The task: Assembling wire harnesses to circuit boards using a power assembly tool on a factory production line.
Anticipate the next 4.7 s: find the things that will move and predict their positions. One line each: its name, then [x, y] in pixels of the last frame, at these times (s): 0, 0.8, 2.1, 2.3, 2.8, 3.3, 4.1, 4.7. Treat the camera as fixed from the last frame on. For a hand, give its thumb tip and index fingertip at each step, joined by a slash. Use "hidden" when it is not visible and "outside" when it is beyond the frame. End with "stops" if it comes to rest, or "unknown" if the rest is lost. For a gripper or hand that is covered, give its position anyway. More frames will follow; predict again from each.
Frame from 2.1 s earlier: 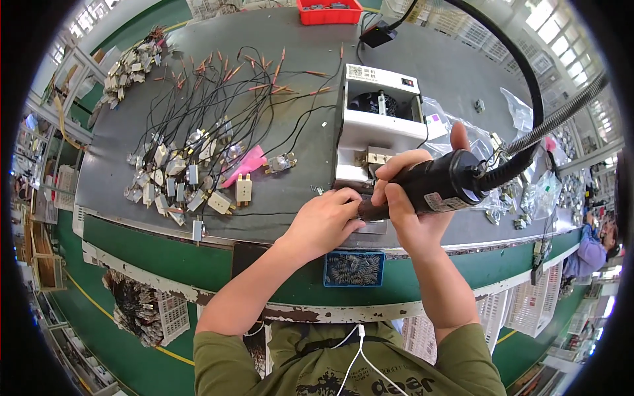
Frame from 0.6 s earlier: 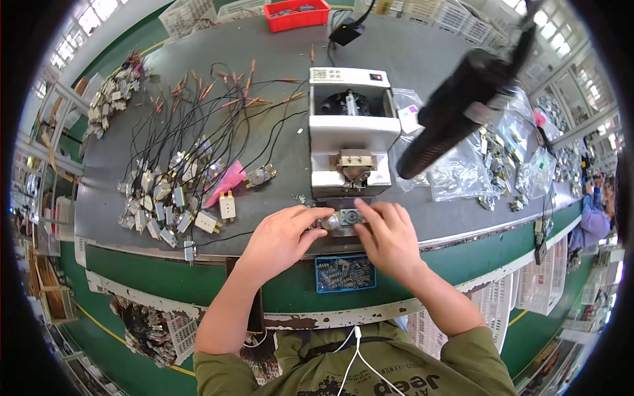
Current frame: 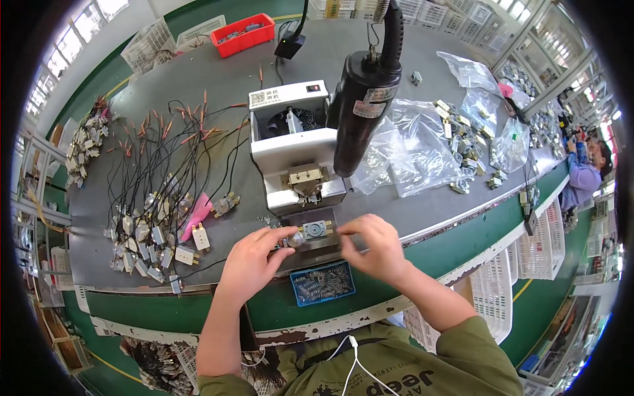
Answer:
left hand: [290, 252]/[293, 230] [294, 255]/[296, 233] [297, 255]/[299, 234] [298, 256]/[300, 236] [296, 254]/[297, 233] [299, 255]/[301, 235] [311, 266]/[302, 252] [316, 266]/[317, 238]
right hand: [349, 234]/[345, 228] [432, 188]/[435, 181] [332, 280]/[329, 276] [330, 285]/[331, 281] [329, 234]/[326, 228] [329, 236]/[325, 229] [322, 255]/[317, 228] [326, 253]/[321, 224]

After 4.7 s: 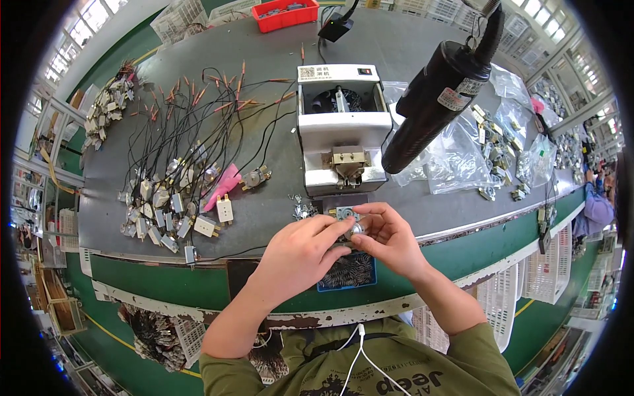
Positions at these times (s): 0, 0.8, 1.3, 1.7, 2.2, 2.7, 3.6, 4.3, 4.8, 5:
black electric screwdriver: [437, 103] [453, 133] [428, 155] [427, 185] [416, 182] [405, 184] [389, 192] [385, 180] [434, 145] [427, 141]
left hand: [344, 252]/[349, 223] [344, 225]/[345, 207] [342, 226]/[343, 208] [345, 225]/[344, 207] [346, 226]/[345, 209] [347, 223]/[341, 210] [344, 226]/[340, 212] [346, 227]/[346, 204] stops
right hand: [354, 240]/[353, 210] [389, 148]/[433, 71] [486, 200]/[416, 82] [387, 245]/[438, 78] [364, 183]/[452, 101] [345, 193]/[420, 103] [327, 204]/[392, 105] [328, 195]/[388, 96] [379, 135]/[469, 70] [374, 133]/[458, 69]

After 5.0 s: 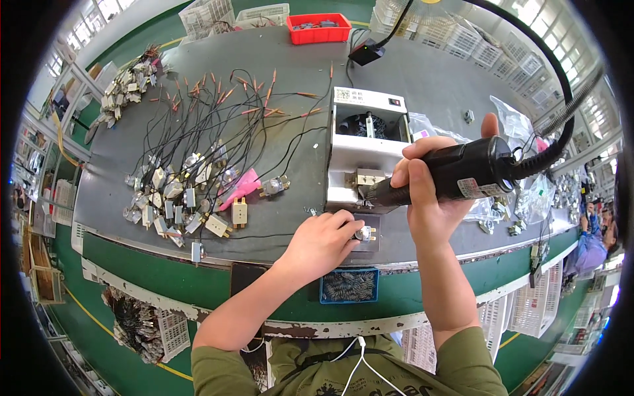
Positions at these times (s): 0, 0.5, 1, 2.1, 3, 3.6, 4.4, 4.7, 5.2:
black electric screwdriver: [446, 174] [439, 166] [451, 208] [430, 211] [465, 191] [471, 190] [417, 145] stops
thermostat switch with black lead: [366, 234] [365, 233] [365, 232] [362, 232] [306, 228] hidden hidden hidden hidden
thermostat switch with black lead: [274, 185] [274, 185] [274, 185] [274, 185] [274, 185] [274, 185] [274, 187] [331, 259] [425, 352]
left hand: [355, 244]/[362, 225] [355, 244]/[360, 225] [357, 245]/[359, 226] [356, 244]/[354, 228] [278, 244]/[284, 225] [204, 343]/[196, 336] [275, 197]/[270, 180] [326, 267]/[316, 240] [299, 203]/[322, 194]
right hand: [405, 162]/[479, 114] [396, 150]/[482, 113] [400, 200]/[477, 137] [380, 212]/[444, 149] [427, 197]/[483, 141] [449, 192]/[481, 147] [439, 236]/[502, 202] [330, 262]/[328, 221] [410, 356]/[398, 340]

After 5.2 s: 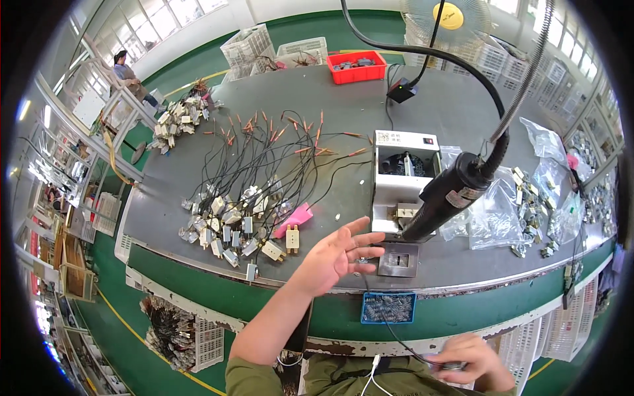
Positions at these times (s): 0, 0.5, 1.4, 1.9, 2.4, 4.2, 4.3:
black electric screwdriver: [448, 196] [448, 196] [448, 196] [448, 196] [449, 177] [460, 249] [459, 247]
thermostat switch with black lead: [451, 367] [461, 280] [408, 254] [398, 259] stops
left hand: [349, 232]/[369, 225] [301, 259]/[318, 246] [357, 269]/[362, 259] [372, 273]/[380, 263] [392, 271]/[400, 258] stops
right hand: [437, 373]/[428, 357] [453, 276]/[446, 267] [404, 270]/[403, 248] [404, 269]/[401, 255] [411, 200]/[443, 146] [421, 248]/[471, 193] [419, 252]/[466, 192]

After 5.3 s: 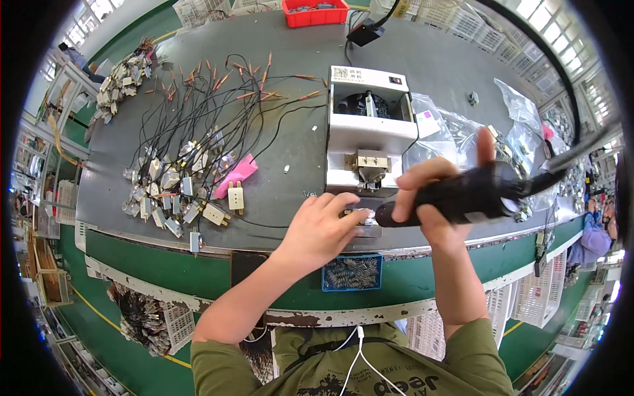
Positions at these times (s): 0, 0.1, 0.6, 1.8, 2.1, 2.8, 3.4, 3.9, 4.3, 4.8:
black electric screwdriver: [458, 198] [477, 206] [492, 217] [410, 188] [404, 197] [474, 162] [462, 120] stops
thermostat switch with black lead: [368, 217] [374, 216] [367, 218] hidden hidden [366, 217] [354, 220] [361, 217] stops
round metal cap with black lead: hidden hidden hidden hidden hidden [356, 212] [337, 233] stops
left hand: [356, 231]/[365, 216] [368, 228]/[373, 214] [358, 216]/[365, 192] [355, 230]/[351, 212] [356, 227]/[353, 212] [349, 227]/[355, 208] [329, 245]/[337, 226] [326, 242]/[332, 220] stops
right hand: [415, 211]/[485, 120] [459, 214]/[524, 129] [471, 211]/[536, 145] [360, 214]/[397, 109] [349, 206]/[412, 117] [423, 158]/[500, 103] [365, 228]/[363, 215] [409, 235]/[416, 218] [441, 230]/[448, 221] [467, 212]/[471, 208]

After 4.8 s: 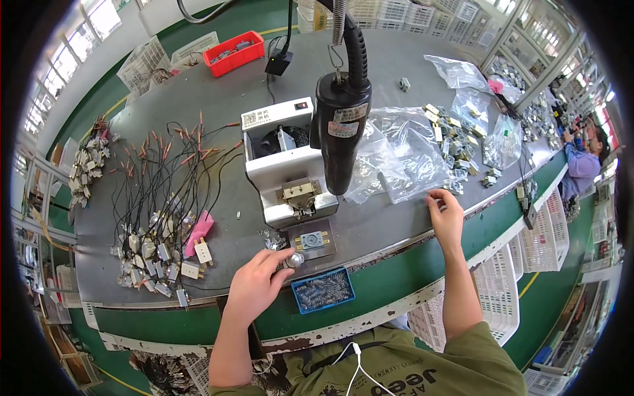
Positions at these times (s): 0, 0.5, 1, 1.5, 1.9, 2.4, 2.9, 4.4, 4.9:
round metal cap with black lead: [295, 259] [295, 261] [296, 262] [294, 259] [294, 261] [319, 305] [321, 305] [293, 273] [280, 258]
left hand: [290, 273]/[291, 252] [291, 274]/[290, 253] [291, 275]/[291, 254] [289, 271]/[288, 252] [290, 273]/[289, 253] [311, 316]/[319, 295] [315, 318]/[322, 300] [291, 287]/[288, 264] [276, 270]/[273, 248]
right hand: [429, 199]/[432, 194] [425, 198]/[430, 189] [428, 189]/[432, 181] [338, 287]/[331, 284] [332, 285]/[325, 281] [338, 286]/[331, 278] [331, 292]/[336, 284] [309, 278]/[301, 264] [290, 263]/[280, 253]

